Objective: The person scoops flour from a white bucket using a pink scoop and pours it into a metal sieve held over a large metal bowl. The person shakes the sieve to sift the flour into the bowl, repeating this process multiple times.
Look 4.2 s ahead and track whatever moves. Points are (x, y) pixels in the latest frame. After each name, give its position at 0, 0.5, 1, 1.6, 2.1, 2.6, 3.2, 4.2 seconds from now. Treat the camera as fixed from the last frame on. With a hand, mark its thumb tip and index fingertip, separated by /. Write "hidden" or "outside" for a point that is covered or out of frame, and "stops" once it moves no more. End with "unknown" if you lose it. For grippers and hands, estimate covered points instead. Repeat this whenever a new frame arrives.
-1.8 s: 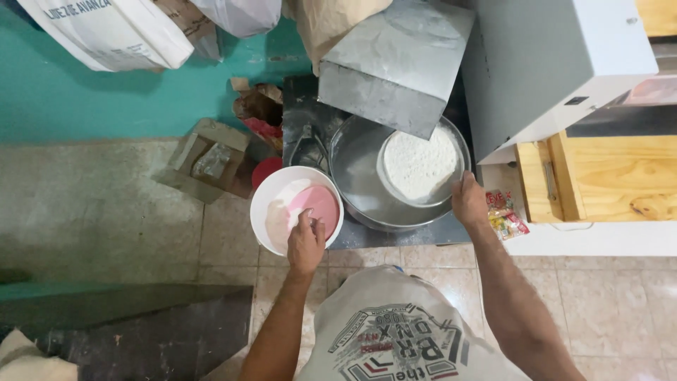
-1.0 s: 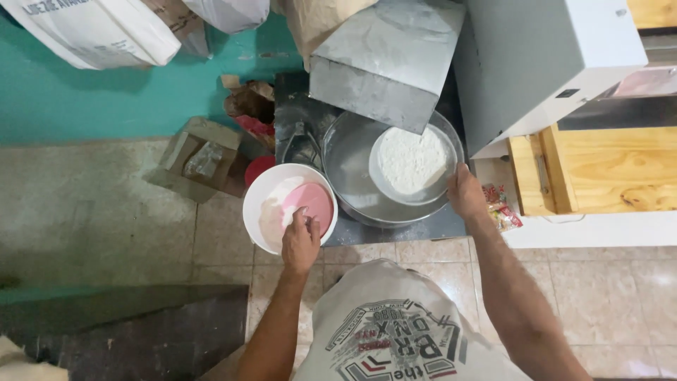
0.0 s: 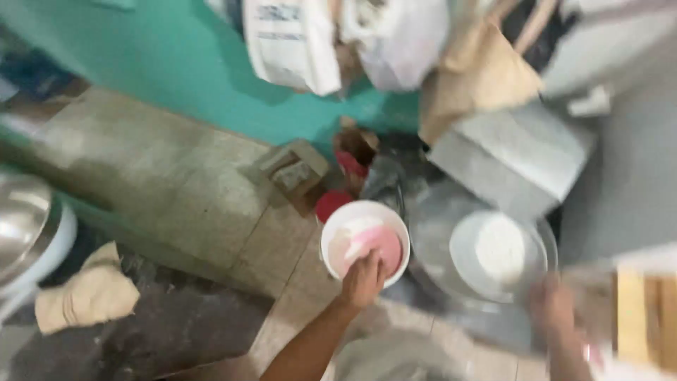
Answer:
metal sieve with wooden handle: (497, 257) (497, 263) (478, 274) (485, 268) (476, 275) (493, 263) (479, 277) (475, 275)
right hand: (536, 277)/(540, 274) (525, 302)/(527, 300) (520, 303)/(524, 306) (524, 300)/(526, 302) (519, 301)/(522, 304) (523, 301)/(528, 303) (521, 303)/(523, 307) (517, 302)/(515, 305)

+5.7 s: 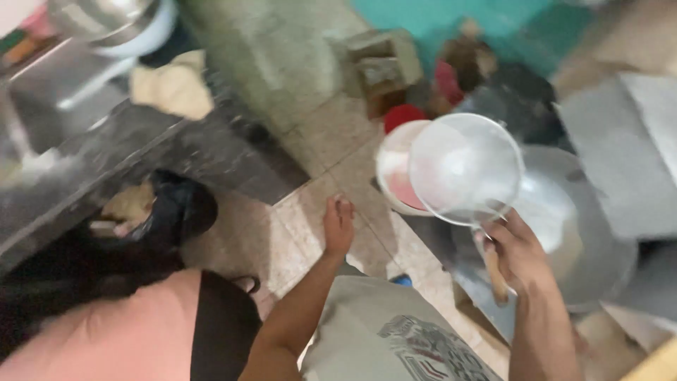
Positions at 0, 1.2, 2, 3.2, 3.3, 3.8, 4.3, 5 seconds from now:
metal sieve with wooden handle: (465, 169) (55, 115) (131, 43) (373, 75) (380, 71) (417, 72) (419, 83) (413, 69)
pink plastic scoop: (406, 182) (406, 182) (406, 182) (426, 179) (424, 174) (428, 167) (420, 168) (422, 155)
left hand: (344, 201)/(345, 197) (227, 242)/(239, 236) (249, 209)/(250, 202) (381, 143)/(375, 146) (383, 140)/(377, 143) (401, 139)/(397, 130) (394, 153)/(396, 127) (393, 145)/(390, 137)
right hand: (486, 221)/(484, 207) (104, 124)/(91, 114) (172, 127)/(171, 122) (439, 175)/(470, 167) (441, 166)/(470, 165) (455, 172)/(476, 162) (441, 177)/(446, 162) (435, 150)/(444, 138)

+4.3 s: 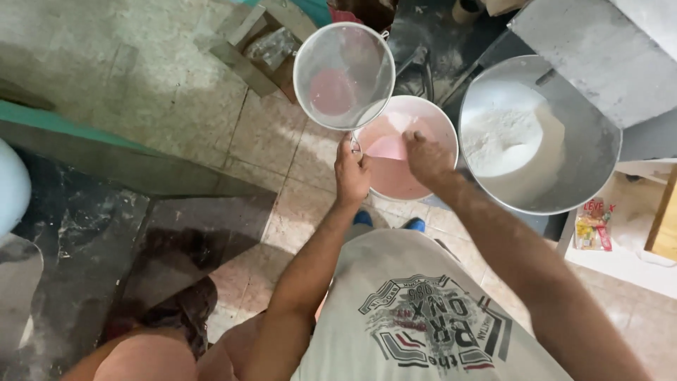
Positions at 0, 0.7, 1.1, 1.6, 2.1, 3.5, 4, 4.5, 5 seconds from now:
metal sieve with wooden handle: (344, 76) (330, 68) (329, 75) (342, 73) (358, 71) (378, 83) (486, 145) (533, 163) (535, 169)
pink plastic scoop: (389, 151) (388, 144) (395, 148) (389, 155) (387, 151) (468, 150) (582, 188) (592, 175) (543, 154)
left hand: (361, 158)/(348, 133) (358, 156)/(350, 148) (358, 157)/(351, 148) (357, 156)/(353, 150) (355, 155)/(353, 144) (381, 176)/(378, 164) (462, 215)/(468, 214) (493, 217)/(486, 210) (499, 215)/(492, 211)
right hand: (416, 151)/(411, 133) (400, 134)/(401, 117) (406, 165)/(400, 139) (399, 159)/(414, 140) (404, 147)/(406, 127) (509, 166)/(508, 144) (632, 210)/(627, 193) (641, 201)/(651, 180) (593, 171)/(594, 140)

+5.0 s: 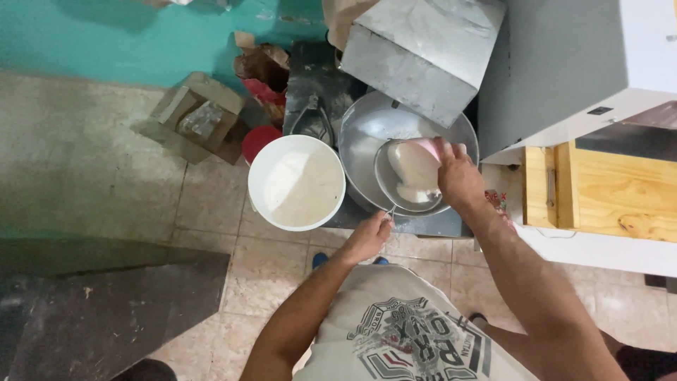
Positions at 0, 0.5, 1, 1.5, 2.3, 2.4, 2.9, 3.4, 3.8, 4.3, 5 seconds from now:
metal sieve with wooden handle: (409, 176) (402, 175) (401, 173) (399, 170) (405, 171) (404, 172) (408, 159) (426, 159) (433, 158) (430, 151) (422, 159)
pink plastic scoop: (416, 162) (399, 160) (402, 150) (415, 154) (313, 190) stops
left hand: (390, 221)/(389, 220) (387, 218)/(386, 220) (388, 220)/(384, 220) (385, 220)/(385, 221) (385, 230)/(391, 230) (388, 224)/(395, 223) (423, 223)/(423, 227) (421, 237)/(420, 228) (317, 190)/(308, 180) stops
right hand: (446, 167)/(439, 141) (423, 159)/(412, 145) (426, 163)/(416, 143) (451, 166)/(433, 149) (380, 187)/(383, 175) (416, 198)/(414, 195) (429, 187)/(424, 192) (455, 188)/(459, 186) (466, 177)/(470, 172) (464, 169)/(465, 163) (461, 166)/(462, 160)

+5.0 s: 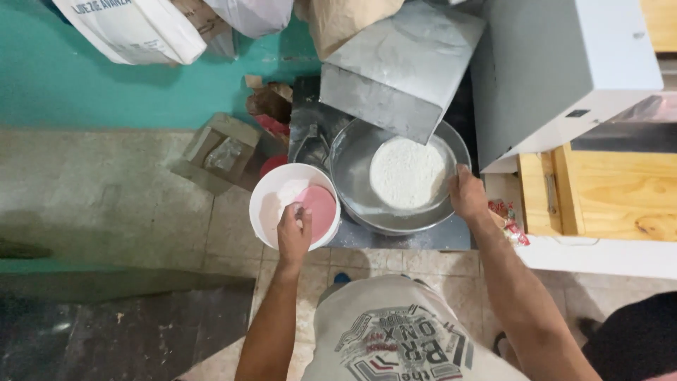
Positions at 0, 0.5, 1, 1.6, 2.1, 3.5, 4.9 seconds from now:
metal sieve with wooden handle: (413, 173) (411, 164) (417, 157) (415, 162) (417, 164) (410, 176) (414, 169)
left hand: (307, 208)/(300, 203) (305, 208)/(300, 203) (304, 209)/(299, 202) (304, 208)/(298, 202) (303, 209)/(299, 203) (303, 209)/(298, 203) (361, 168)/(344, 159)
right hand: (451, 176)/(454, 170) (450, 175)/(451, 169) (453, 173)/(454, 165) (452, 175)/(450, 177) (455, 176)/(452, 175) (455, 174)/(452, 177) (444, 195)/(450, 183)

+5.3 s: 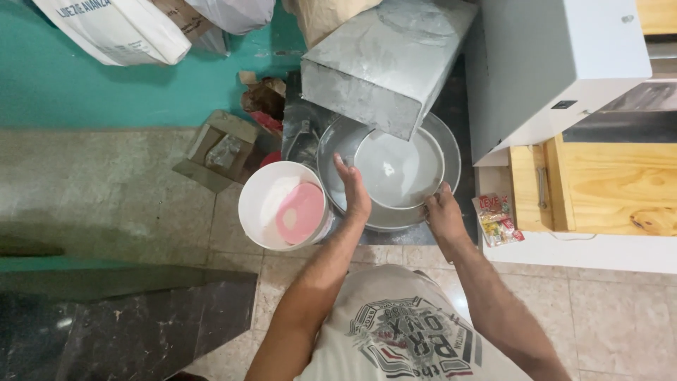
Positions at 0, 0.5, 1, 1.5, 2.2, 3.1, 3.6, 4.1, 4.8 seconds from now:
metal sieve with wooden handle: (399, 167) (403, 167) (403, 167) (380, 193) (122, 307) outside outside (188, 276) (206, 275)
pink plastic scoop: (300, 213) (300, 213) (300, 213) (300, 213) (300, 213) (300, 213) (300, 213) (300, 213) (315, 204)
left hand: (347, 167)/(335, 156) (350, 168)/(340, 155) (353, 170)/(343, 156) (349, 209)/(330, 203) (102, 368)/(106, 358) outside outside (264, 275)/(263, 265) (271, 286)/(272, 276)
right hand: (430, 194)/(437, 181) (429, 196)/(439, 180) (430, 200)/(434, 184) (414, 221)/(412, 208) (215, 311)/(204, 313) outside outside (274, 264)/(286, 268) (305, 182)/(305, 175)

